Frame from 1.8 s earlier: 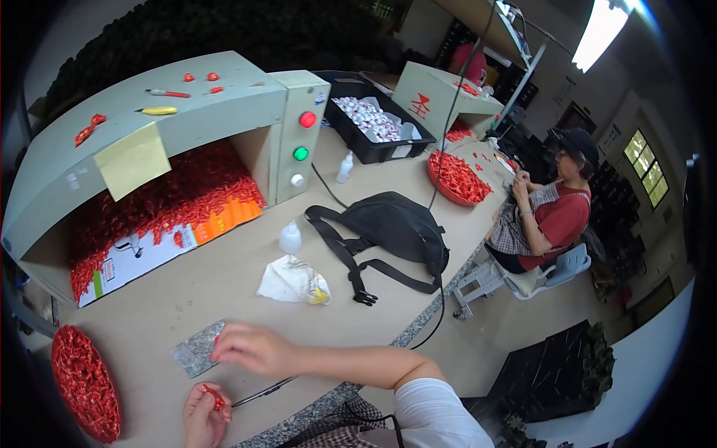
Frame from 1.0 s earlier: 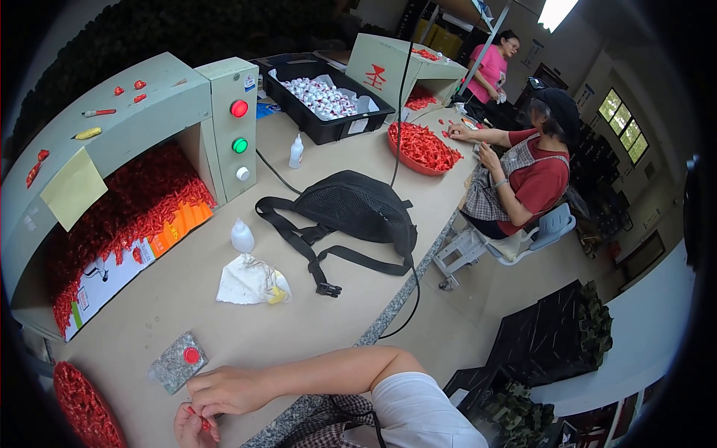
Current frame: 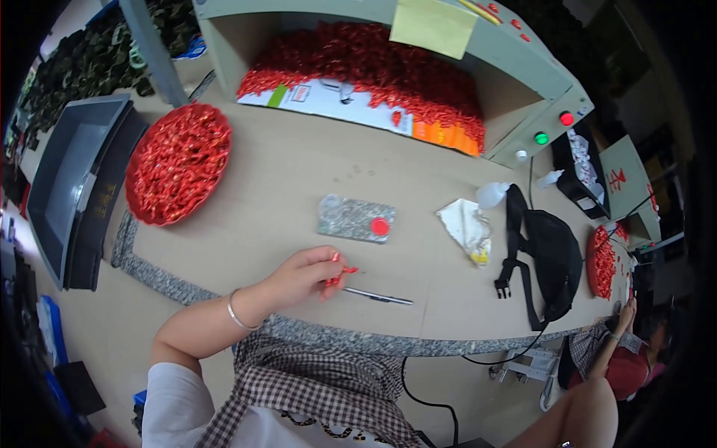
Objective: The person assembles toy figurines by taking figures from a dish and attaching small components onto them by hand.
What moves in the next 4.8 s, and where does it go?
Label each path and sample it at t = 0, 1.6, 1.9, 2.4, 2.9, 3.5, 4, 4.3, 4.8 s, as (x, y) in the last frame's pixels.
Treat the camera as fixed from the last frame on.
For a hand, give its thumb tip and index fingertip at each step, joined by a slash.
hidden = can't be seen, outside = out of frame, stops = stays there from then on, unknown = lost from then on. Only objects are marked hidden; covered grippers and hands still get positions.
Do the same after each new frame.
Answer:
small red figurine limb: (351, 270) (350, 268) (355, 273) (387, 264) (381, 268) (373, 274) (404, 242) (396, 241) (392, 241)
left hand: (338, 264)/(342, 271) (339, 265)/(346, 271) (343, 267)/(350, 274) (343, 270)/(358, 264) (347, 281)/(360, 282) (347, 280)/(362, 271) stops
right hand: (619, 413)/(629, 381) (577, 344)/(590, 319) (361, 281)/(358, 263) (391, 267)/(388, 259) (361, 292)/(358, 279) (371, 279)/(375, 265) (402, 247)/(406, 237) (397, 248)/(400, 236) (394, 249)/(395, 234)

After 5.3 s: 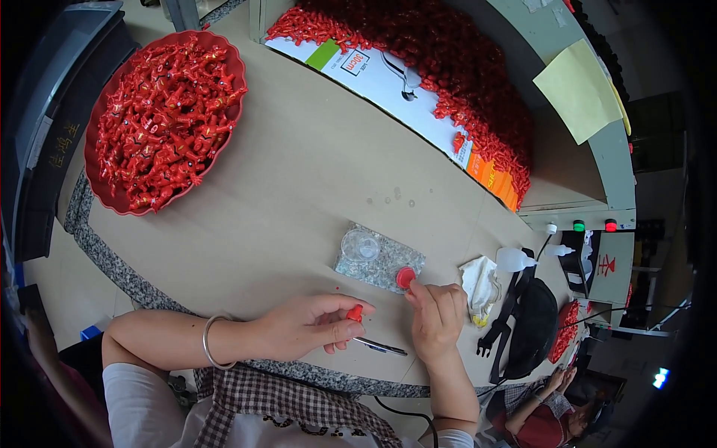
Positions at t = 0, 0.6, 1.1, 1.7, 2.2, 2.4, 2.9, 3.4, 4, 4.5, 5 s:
red toy figurine: (355, 314) (356, 311) (357, 310) (358, 308) (360, 308) (361, 310) (357, 314) (351, 309) (319, 288) (312, 279) (315, 284)
small red figurine limb: (409, 288) (412, 289) (413, 288) (426, 315) (375, 322) (375, 321) (367, 320) (362, 317) hidden hidden hidden
left hand: (356, 327)/(372, 312) (355, 323)/(372, 306) (354, 317)/(368, 304) (355, 310)/(368, 295) (355, 315)/(367, 301) (356, 317)/(368, 301) (353, 319)/(361, 304) (342, 314)/(349, 299) (306, 279)/(312, 270) (297, 265)/(302, 256) (299, 273)/(307, 265)
right hand: (408, 296)/(415, 284) (414, 295)/(420, 285) (412, 298)/(420, 290) (413, 321)/(428, 313) (367, 326)/(381, 319) (368, 324)/(379, 318) (362, 322)/(371, 315) (354, 320)/(363, 311) (344, 314)/(351, 306) stops

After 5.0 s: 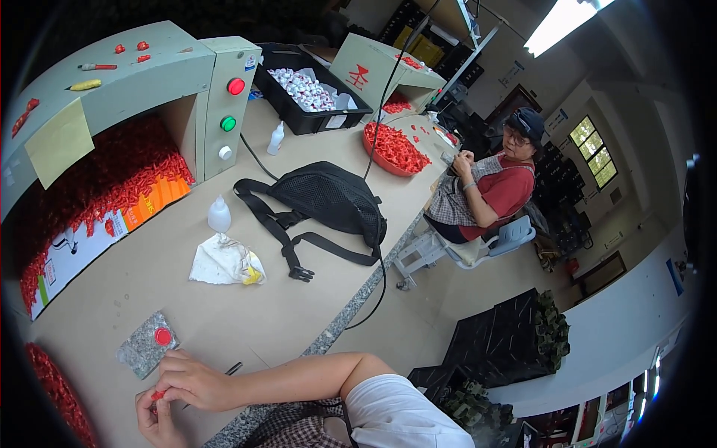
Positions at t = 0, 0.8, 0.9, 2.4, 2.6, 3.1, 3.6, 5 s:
red toy figurine: (156, 395) (155, 395) (155, 395) hidden (152, 384) (140, 390) (151, 389) (183, 393)
small red figurine limb: hidden hidden hidden hidden hidden hidden (196, 368) (183, 324)
left hand: (159, 397)/(156, 388) (157, 396)/(155, 389) (157, 397)/(154, 389) (177, 396)/(167, 383) (148, 394)/(147, 378) (131, 397)/(128, 381) (144, 394)/(142, 373) (190, 399)/(187, 378)
right hand: (167, 397)/(166, 391) (169, 398)/(170, 390) (169, 398)/(170, 390) (182, 389)/(171, 380) (181, 386)/(164, 367) (159, 401)/(144, 391) (199, 367)/(194, 361) (180, 315)/(192, 325)

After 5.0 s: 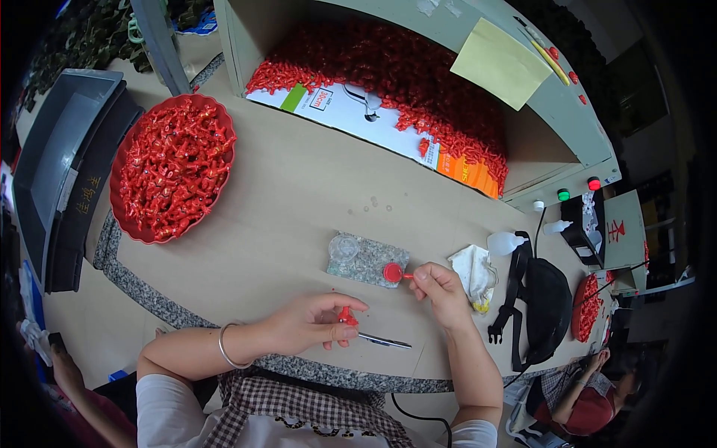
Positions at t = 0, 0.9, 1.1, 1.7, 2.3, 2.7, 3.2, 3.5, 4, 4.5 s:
red toy figurine: (347, 318) (345, 327) (346, 328) (347, 323) (334, 312) (331, 301) (341, 298) (344, 300) (351, 303) (350, 302)
small red figurine limb: (408, 277) (404, 275) (403, 275) (402, 273) (408, 272) (418, 265) (406, 318) (365, 323) (353, 320) (355, 317)
left hand: (353, 331)/(363, 311) (351, 344)/(371, 324) (349, 346)/(369, 322) (351, 339)/(370, 320) (344, 320)/(360, 312) (340, 311)/(351, 302) (342, 303)/(357, 294) (340, 295)/(358, 289) (339, 296)/(360, 288) (337, 301)/(352, 288)
right hand: (418, 271)/(412, 284) (410, 265)/(408, 281) (409, 265)/(407, 282) (410, 263)/(408, 280) (414, 260)/(413, 276) (426, 256)/(423, 270) (417, 315)/(416, 318) (365, 334)/(375, 328) (353, 328)/(363, 325) (353, 328)/(364, 323)

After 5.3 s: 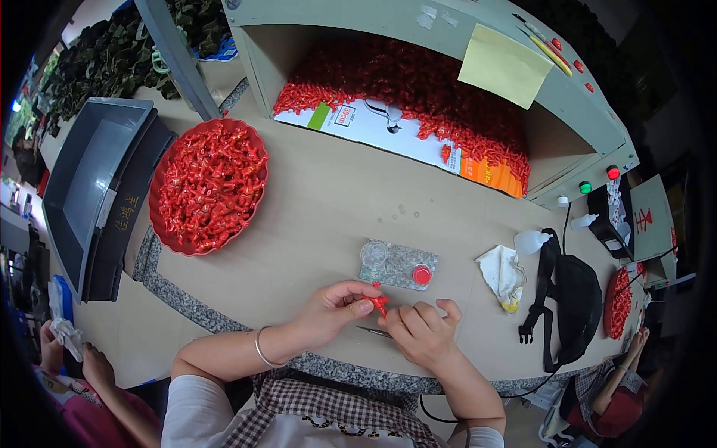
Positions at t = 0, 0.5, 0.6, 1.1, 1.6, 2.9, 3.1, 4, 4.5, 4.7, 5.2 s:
small red figurine limb: (383, 312) (384, 309) (385, 309) (386, 314) (385, 311) (381, 305) (396, 306) hidden hidden hidden hidden
left hand: (369, 305)/(379, 296) (370, 306)/(382, 291) (371, 307)/(383, 293) (370, 309)/(382, 302) (371, 309)/(383, 299) (367, 301)/(378, 294) (379, 299)/(390, 292) (397, 270)/(404, 252) (390, 273)/(399, 254) (384, 263)/(390, 246) (386, 278)/(392, 271)
right hand: (385, 318)/(396, 317) (392, 312)/(401, 313) (392, 314)/(400, 313) (386, 317)/(396, 313) (386, 313)/(398, 313) (387, 308)/(397, 309) (396, 310)/(407, 308) (412, 288)/(411, 271) (410, 285)/(413, 273) (396, 271)/(399, 258) (399, 291)/(404, 281)

